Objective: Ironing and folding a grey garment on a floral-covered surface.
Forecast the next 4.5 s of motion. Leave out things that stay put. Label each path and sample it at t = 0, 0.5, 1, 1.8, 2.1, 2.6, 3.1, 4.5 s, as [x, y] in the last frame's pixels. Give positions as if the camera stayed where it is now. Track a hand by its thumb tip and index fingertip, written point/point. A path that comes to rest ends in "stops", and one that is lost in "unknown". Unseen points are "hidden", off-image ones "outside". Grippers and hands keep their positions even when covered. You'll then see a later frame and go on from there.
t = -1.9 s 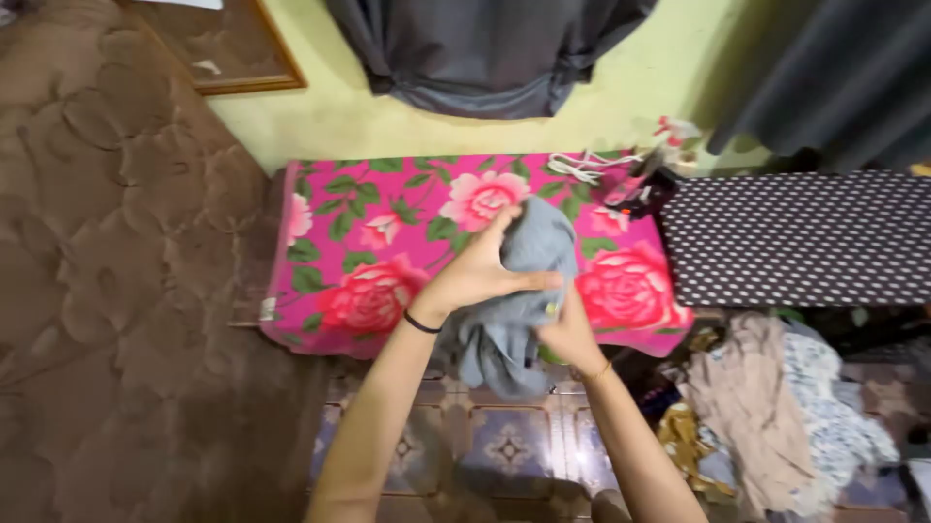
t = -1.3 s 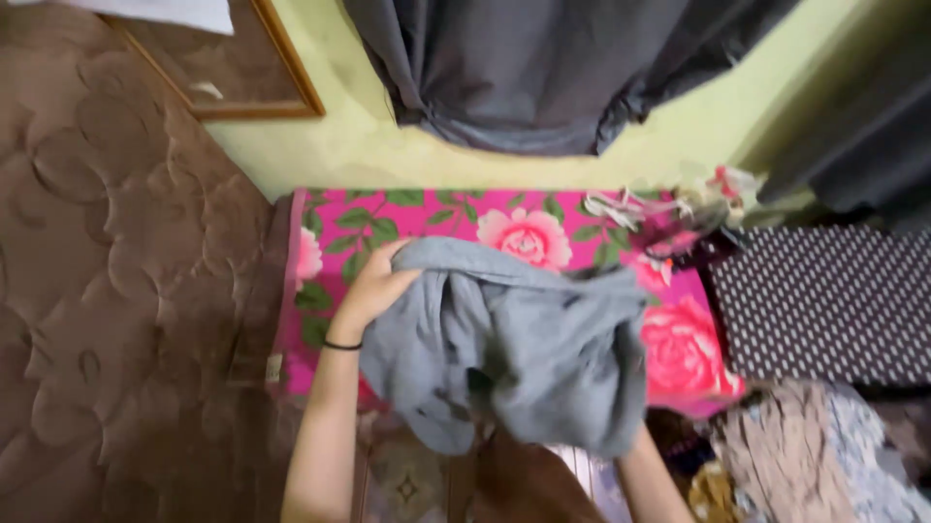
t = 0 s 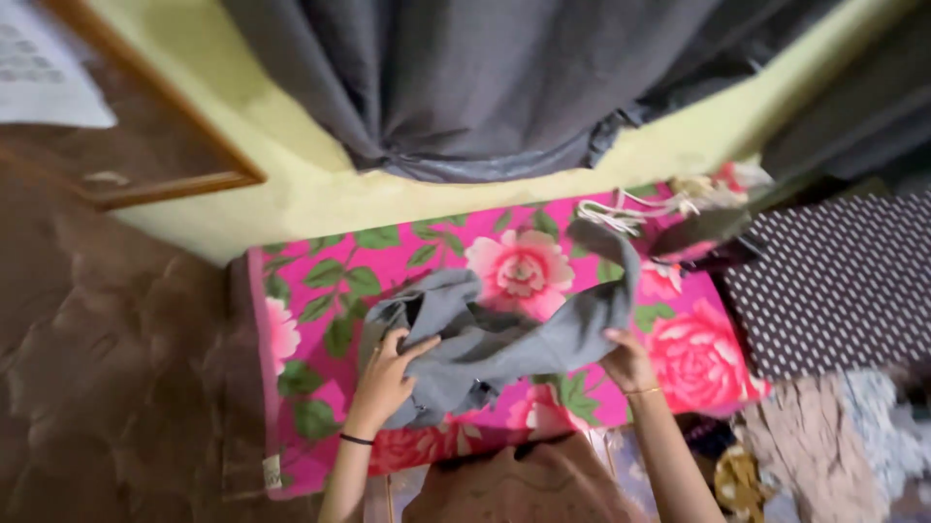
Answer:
grey long-sleeved shirt: [473, 349] [488, 351] [493, 354] [388, 342] [363, 338] [283, 347] [419, 319] [399, 299]
left hand: [414, 376]/[429, 334] [477, 406]/[491, 389] [465, 369]/[479, 355] [293, 260]/[292, 243] [230, 279]/[231, 265] [118, 218]/[120, 204] [418, 265]/[407, 229] [460, 353]/[452, 301]
right hand: [608, 332]/[598, 318] [546, 384]/[534, 354] [553, 385]/[551, 371] [429, 405]/[425, 389] [537, 330]/[529, 307] [621, 366]/[619, 359] [674, 368]/[670, 363] [706, 360]/[716, 374]

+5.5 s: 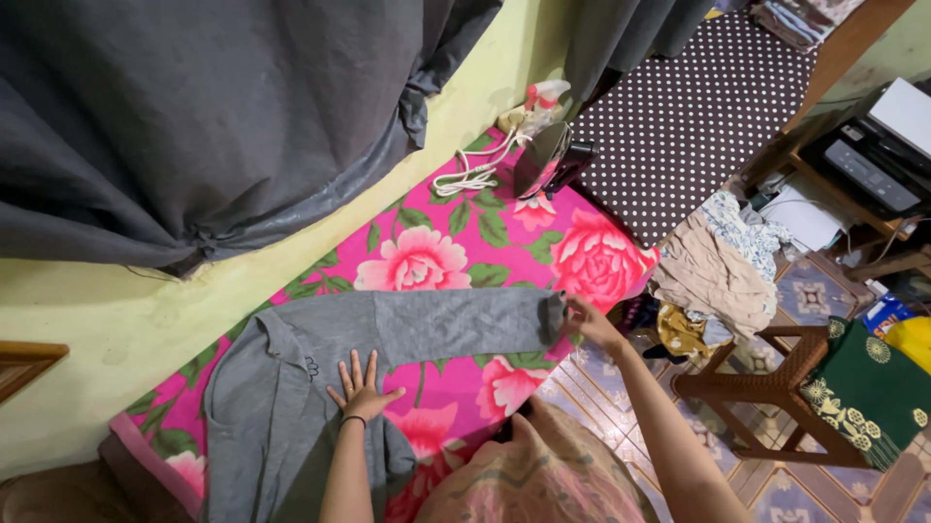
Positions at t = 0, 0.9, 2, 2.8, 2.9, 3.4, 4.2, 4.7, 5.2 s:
black clothes iron with white cord: [553, 161] [553, 161] [553, 161] [553, 161] [553, 161] [553, 161] [516, 206] [491, 294] [484, 293]
left hand: [407, 392]/[373, 349] [407, 391]/[372, 347] [401, 382]/[373, 346] [389, 292]/[388, 273] [388, 294]/[385, 282] [384, 291]/[373, 284] [407, 356]/[376, 338] [427, 374]/[379, 326] [421, 368]/[372, 325]
right hand: [566, 312]/[562, 298] [590, 325]/[597, 319] [596, 322]/[588, 321] [591, 304]/[590, 310] [594, 299]/[588, 301] [589, 295]/[588, 299] [524, 219]/[527, 198] [482, 311]/[497, 290] [476, 312]/[492, 289]

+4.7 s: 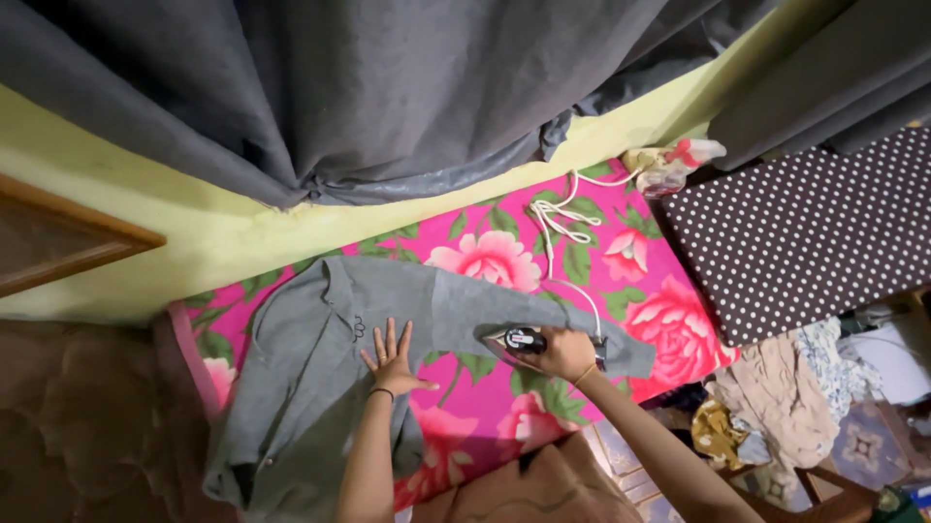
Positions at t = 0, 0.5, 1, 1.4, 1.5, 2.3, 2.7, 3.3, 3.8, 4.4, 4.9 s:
black clothes iron with white cord: [535, 347] [528, 343] [532, 322] [530, 320] [529, 322] [500, 320] [483, 299] [471, 292] [473, 323] [487, 345] [507, 303]
right hand: [518, 356]/[542, 339] [511, 354]/[537, 336] [509, 329]/[532, 311] [504, 329]/[530, 309] [501, 323]/[521, 298] [481, 326]/[506, 314] [460, 300]/[487, 294] [453, 299]/[482, 293] [454, 330]/[479, 319] [461, 354]/[489, 335] [486, 307]/[510, 295]

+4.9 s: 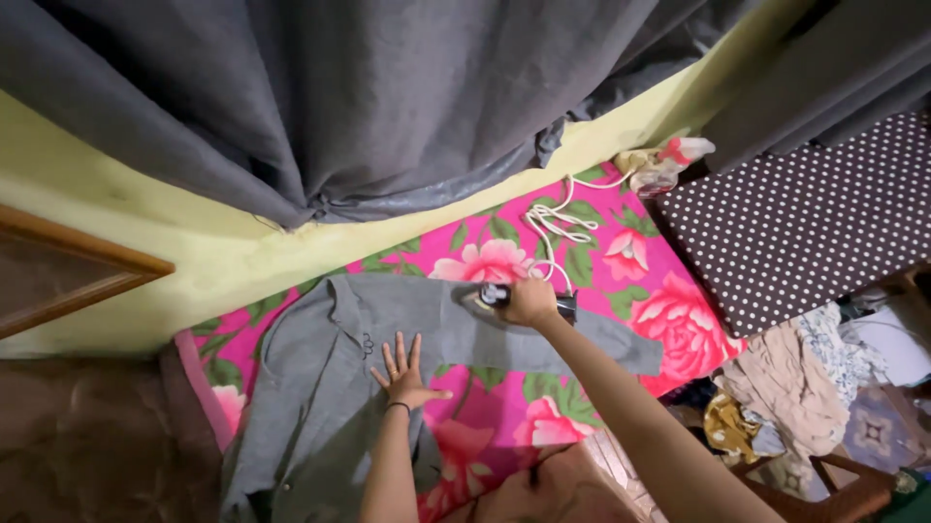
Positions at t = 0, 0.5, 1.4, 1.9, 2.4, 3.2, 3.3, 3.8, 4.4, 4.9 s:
grey long-sleeved shirt: [343, 381] [343, 381] [343, 381] [343, 381] [343, 381] [343, 381] [343, 381] [343, 381] [360, 389] [399, 392]
black clothes iron with white cord: [516, 304] [644, 352] [686, 341] [616, 348] [513, 286] [642, 350] [641, 356] [705, 265] [692, 275] [692, 275]
left hand: [449, 397]/[414, 332] [457, 400]/[420, 335] [457, 399]/[419, 335] [457, 403]/[418, 337] [456, 404]/[417, 341] [453, 407]/[415, 340] [453, 407]/[415, 341] [455, 411]/[419, 345] [431, 412]/[414, 385] [465, 435]/[461, 422]
right hand: [495, 311]/[517, 298] [598, 362]/[612, 342] [625, 362]/[635, 341] [567, 364]/[579, 348] [480, 303]/[497, 289] [605, 367]/[616, 350] [614, 359]/[617, 347] [684, 279]/[687, 275] [598, 321]/[617, 305] [675, 344]/[683, 338]

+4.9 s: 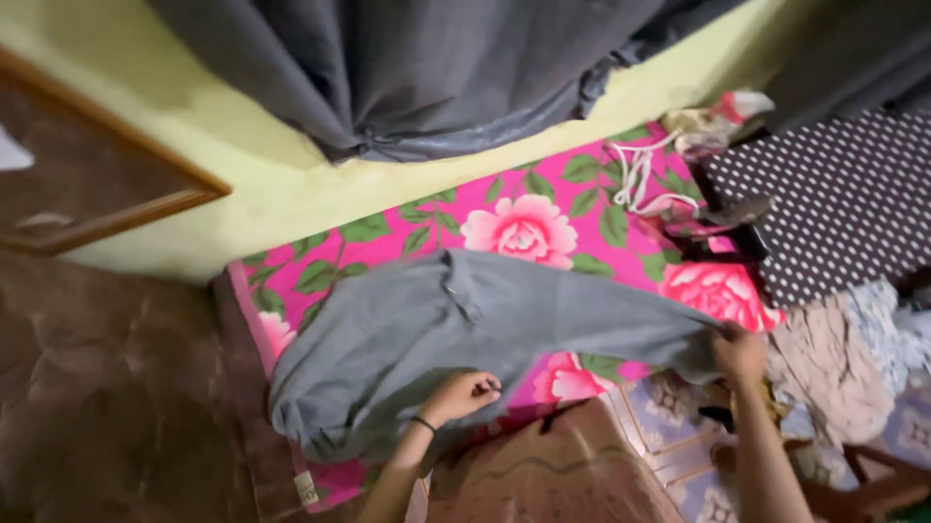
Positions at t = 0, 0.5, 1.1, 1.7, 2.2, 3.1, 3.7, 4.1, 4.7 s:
grey long-sleeved shirt: [429, 346] [467, 363] [530, 285] [538, 275] [555, 267] [517, 284] [537, 310] [532, 285] [532, 297]
left hand: [490, 389]/[487, 376] [378, 358]/[327, 328] [469, 244]/[443, 197] [479, 350]/[473, 350] [456, 298]/[479, 313] [451, 371]/[437, 358] [504, 468]/[505, 457] [466, 395]/[453, 405] [442, 371]/[441, 381]
right hand: [710, 328]/[718, 324] [613, 340]/[628, 317] [663, 325]/[677, 316] [503, 405]/[481, 339] [582, 328]/[565, 328] [599, 312]/[595, 305] [690, 342]/[688, 334] [675, 330]/[684, 332] [657, 315]/[663, 306]

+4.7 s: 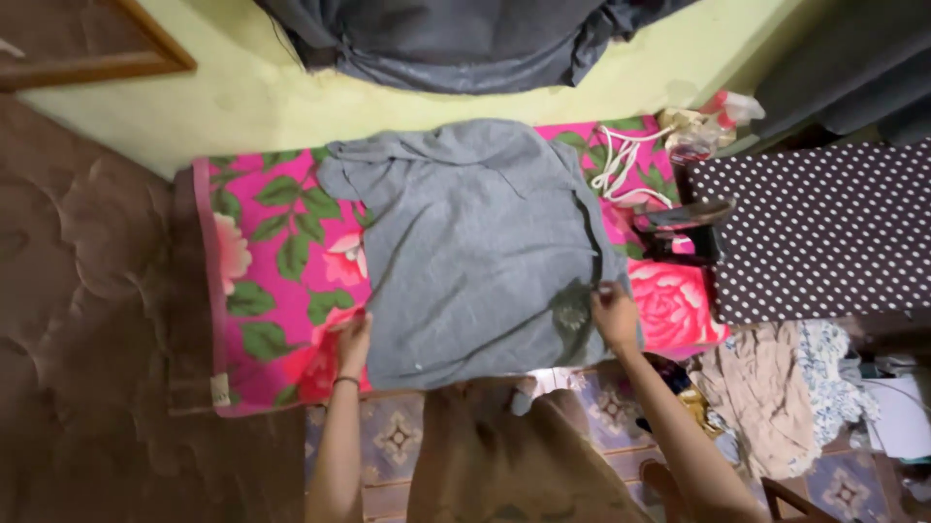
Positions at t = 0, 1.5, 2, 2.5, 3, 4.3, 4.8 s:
black clothes iron with white cord: [681, 231] [681, 231] [677, 212] [465, 253] [397, 194] [402, 301] [521, 205]
left hand: [374, 309]/[373, 321] [393, 351]/[377, 361] [364, 332]/[332, 318] [378, 340]/[354, 278] [374, 345]/[350, 279] [335, 262]/[314, 235] [389, 326]/[376, 247]
right hand: [596, 292]/[604, 284] [619, 290]/[620, 287] [682, 240]/[691, 229] [473, 295]/[489, 273] [413, 228]/[439, 213] [435, 341]/[431, 324] [518, 240]/[546, 230]

